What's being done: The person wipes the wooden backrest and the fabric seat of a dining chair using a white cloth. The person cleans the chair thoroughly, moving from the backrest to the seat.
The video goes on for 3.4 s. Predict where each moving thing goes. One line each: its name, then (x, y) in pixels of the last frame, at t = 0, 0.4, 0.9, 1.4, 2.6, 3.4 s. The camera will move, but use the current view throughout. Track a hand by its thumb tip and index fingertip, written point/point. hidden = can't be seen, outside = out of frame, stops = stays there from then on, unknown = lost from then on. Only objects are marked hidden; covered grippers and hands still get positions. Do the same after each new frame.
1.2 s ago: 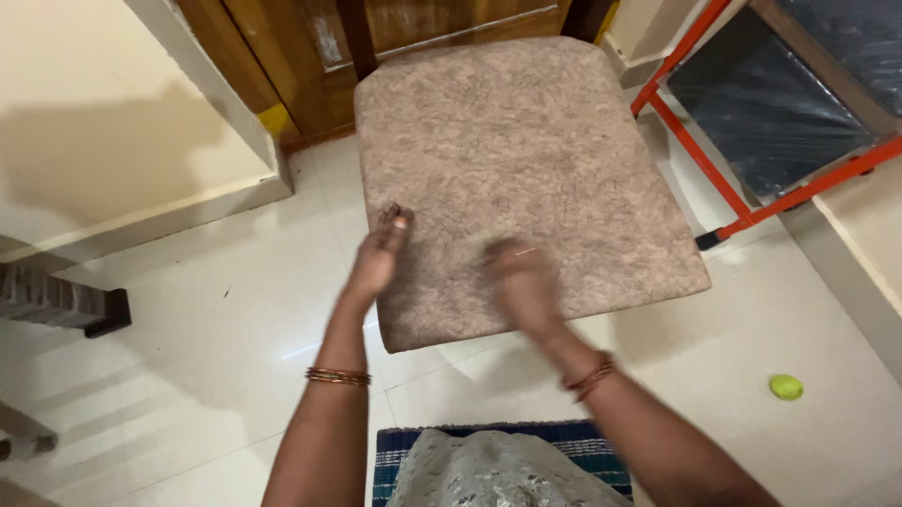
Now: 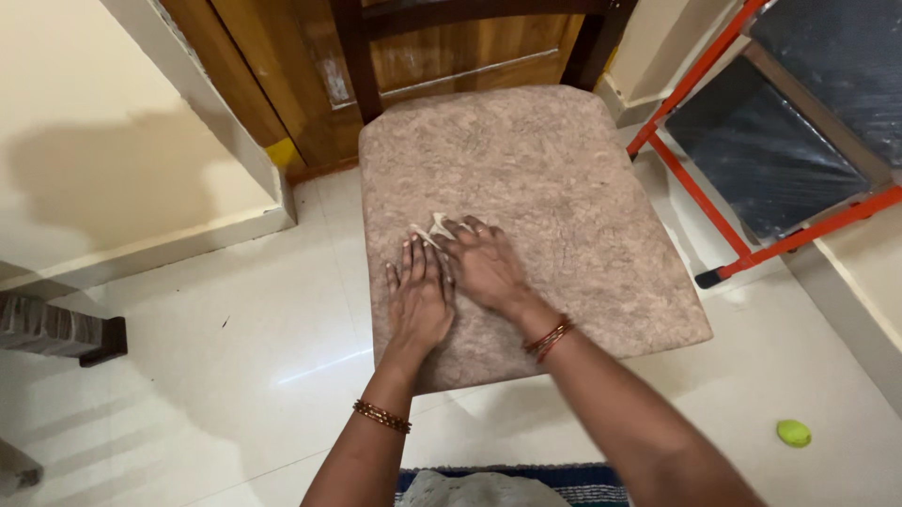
small white cloth: (440, 230) (652, 196) (450, 218) (634, 209) (493, 185) hidden
left hand: (445, 277)/(425, 241) (449, 278)/(418, 243) (447, 239)/(428, 206) (448, 236)/(425, 199) (445, 219)/(423, 180) (442, 207)/(421, 171)
right hand: (446, 264)/(435, 237) (654, 208)/(653, 202) (442, 234)/(434, 218) (646, 183)/(633, 170) (446, 179)/(448, 168) (517, 139)/(510, 123)

